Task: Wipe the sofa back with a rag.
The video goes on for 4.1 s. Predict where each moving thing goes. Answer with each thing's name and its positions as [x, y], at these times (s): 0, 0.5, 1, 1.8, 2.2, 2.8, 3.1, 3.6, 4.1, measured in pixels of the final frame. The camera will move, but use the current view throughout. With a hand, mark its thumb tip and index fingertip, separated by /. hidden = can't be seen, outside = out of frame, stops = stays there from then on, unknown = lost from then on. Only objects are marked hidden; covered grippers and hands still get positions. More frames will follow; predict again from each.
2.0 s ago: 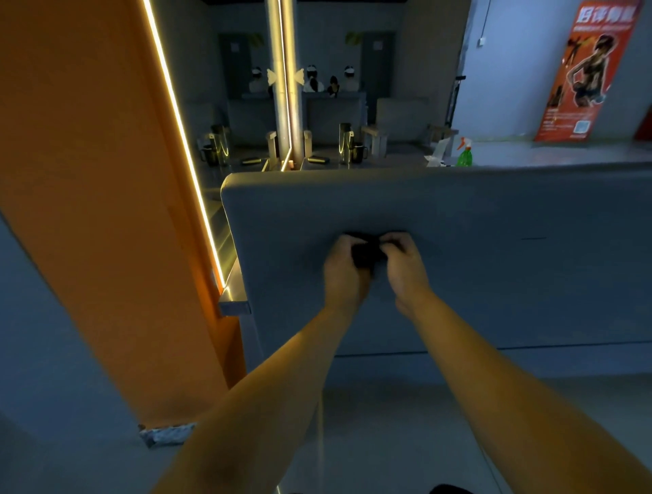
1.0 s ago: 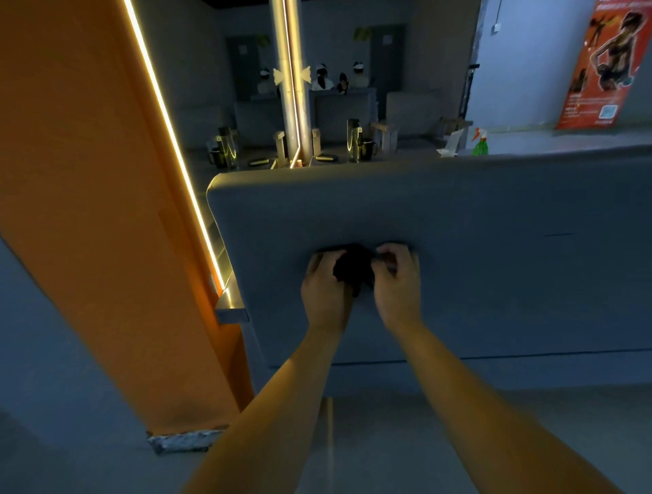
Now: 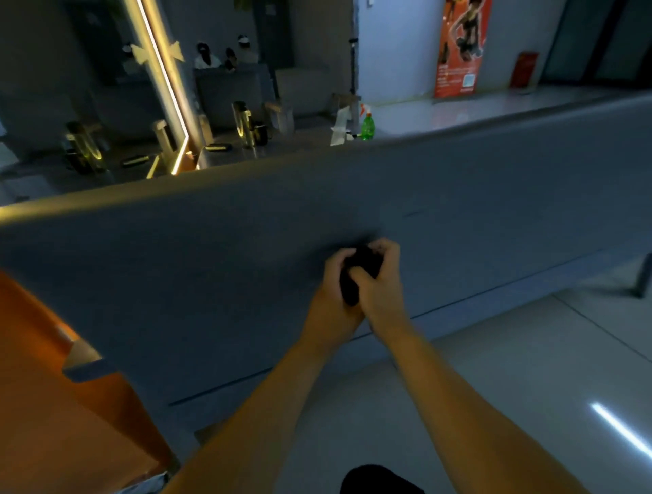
black rag: [359, 269] [427, 216] [446, 213] [401, 224] [414, 215] [405, 216] [442, 208] [437, 210] [431, 210]
left hand: [373, 294]/[358, 252] [381, 237]/[393, 197] [383, 228]/[389, 190] [377, 238]/[389, 192] stops
right hand: [354, 270]/[365, 250] [438, 200]/[445, 191] [437, 211]/[448, 199] [390, 218]/[394, 208] [416, 206]/[418, 204] [403, 211]/[404, 205] [440, 203]/[440, 204] stops

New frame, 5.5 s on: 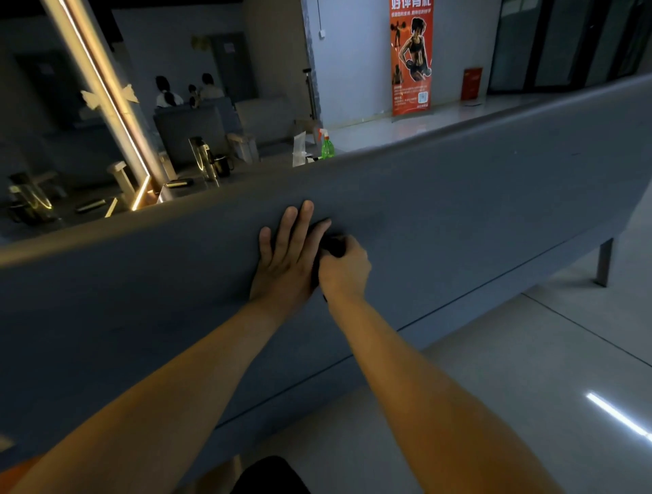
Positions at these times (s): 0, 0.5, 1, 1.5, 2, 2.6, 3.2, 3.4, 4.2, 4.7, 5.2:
black rag: [333, 247] [337, 246] [369, 288] [373, 270] [373, 250] [382, 248] [359, 247] [368, 234] [479, 263] [591, 203] [606, 164]
left hand: [317, 265]/[318, 214] [309, 269]/[314, 216] [373, 313]/[362, 271] [360, 288]/[354, 251] [347, 281]/[349, 244] [338, 273]/[341, 245] [331, 281]/[331, 265] [336, 278]/[333, 273] [475, 253]/[471, 251] [576, 202]/[588, 209] [558, 187]/[553, 174]
right hand: [325, 248]/[323, 241] [333, 246]/[331, 236] [384, 270]/[368, 268] [363, 265]/[372, 251] [379, 239]/[393, 231] [386, 233]/[400, 221] [354, 239]/[367, 228] [361, 226]/[371, 221] [496, 250]/[499, 252] [579, 199]/[586, 187] [611, 152]/[612, 154]

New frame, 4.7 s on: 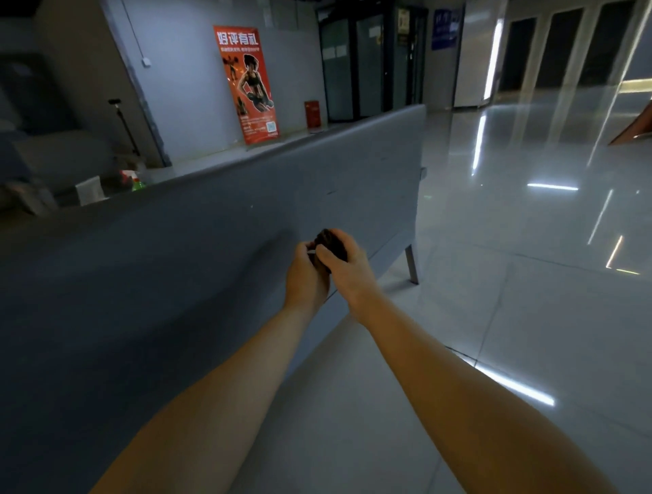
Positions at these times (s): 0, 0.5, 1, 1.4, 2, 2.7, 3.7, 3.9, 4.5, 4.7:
black rag: [328, 247] [352, 200] [319, 205] [344, 188] [354, 185] [322, 194] [342, 191] [318, 198] [320, 197] [326, 195]
left hand: [314, 249]/[330, 252] [321, 226]/[316, 213] [309, 215]/[305, 192] [305, 216]/[305, 190] [306, 224]/[306, 192] [310, 219]/[304, 190] [310, 230]/[305, 191] [314, 225]/[302, 191] [315, 221]/[301, 191] [308, 231]/[306, 193]
right hand: [315, 246]/[322, 231] [352, 188]/[355, 190] [313, 211]/[316, 195] [340, 189]/[344, 182] [352, 180]/[357, 179] [319, 196]/[326, 185] [344, 177]/[348, 178] [318, 191]/[316, 190] [315, 193]/[315, 197] [336, 182]/[336, 187]

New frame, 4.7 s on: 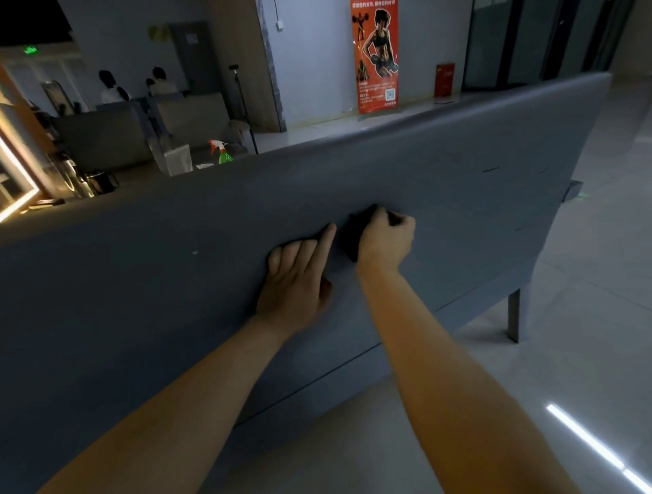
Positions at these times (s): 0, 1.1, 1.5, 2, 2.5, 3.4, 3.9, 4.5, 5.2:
black rag: [365, 226] [352, 217] [402, 206] [382, 215] [333, 236] [368, 219] [336, 256] [356, 236] [364, 224]
left hand: [323, 277]/[324, 224] [332, 264]/[316, 217] [324, 273]/[323, 218] [320, 274]/[321, 219] [318, 275]/[313, 223] [316, 277]/[316, 222] [326, 286]/[316, 231] [330, 290]/[321, 237] [329, 284]/[319, 235]
right hand: [386, 207]/[386, 214] [358, 211]/[359, 219] [408, 206]/[418, 200] [387, 220]/[395, 208] [326, 244]/[328, 236] [364, 220]/[376, 212] [328, 265]/[328, 250] [359, 236]/[361, 234] [367, 217]/[373, 217]

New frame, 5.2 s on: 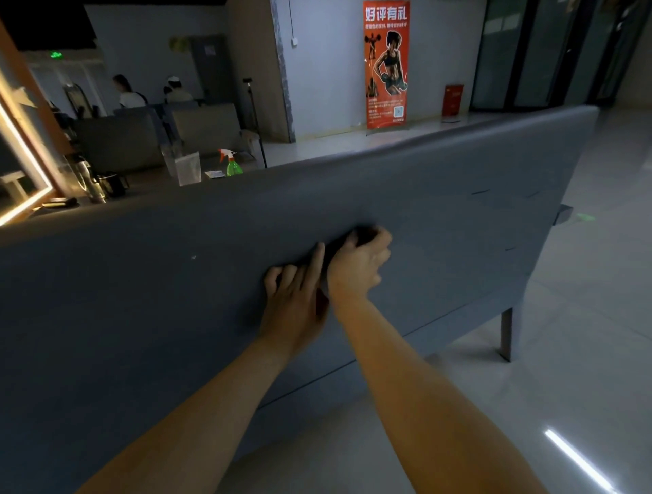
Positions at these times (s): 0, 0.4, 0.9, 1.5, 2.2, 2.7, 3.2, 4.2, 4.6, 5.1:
black rag: [357, 238] [358, 267] [344, 286] [351, 275] [365, 333] [440, 358] [551, 380] [535, 224] [535, 195] [540, 206]
left hand: [321, 293]/[314, 246] [312, 301]/[315, 252] [315, 325]/[315, 273] [319, 330]/[317, 294] [364, 348]/[341, 318] [412, 339]/[416, 335] [505, 340]/[503, 332] [540, 233]/[541, 218] [542, 214]/[545, 187] [537, 210]/[542, 202]
right hand: [360, 232]/[365, 232] [364, 257]/[372, 255] [343, 284]/[346, 286] [355, 272]/[356, 271] [377, 325]/[379, 322] [461, 351]/[464, 354] [600, 381]/[594, 391] [557, 231]/[546, 221] [587, 185]/[590, 180] [566, 172]/[549, 174]

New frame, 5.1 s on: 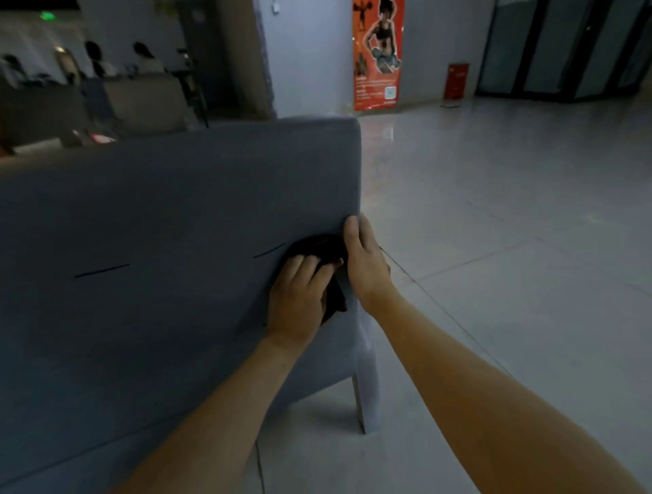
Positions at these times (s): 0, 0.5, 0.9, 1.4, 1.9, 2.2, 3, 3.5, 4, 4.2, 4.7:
black rag: [324, 267] [334, 267] [337, 244] [332, 277] [328, 286] [338, 262] [344, 250] [320, 283] [329, 284] [333, 287] [328, 304]
left hand: [320, 272]/[329, 260] [328, 264]/[324, 244] [333, 227]/[322, 214] [330, 260]/[319, 250] [307, 254]/[299, 263] [331, 238]/[323, 242] [334, 219]/[327, 228] [303, 263]/[295, 273] [317, 248]/[312, 261] [321, 253]/[315, 262] [310, 270]/[305, 283]
right hand: [353, 219]/[342, 217] [354, 222]/[348, 209] [352, 225]/[350, 209] [350, 233]/[355, 211] [352, 235]/[357, 211] [356, 230]/[357, 208] [361, 231]/[358, 211] [353, 234]/[357, 211] [358, 233]/[358, 209] [355, 233]/[356, 212] [360, 235]/[361, 214]

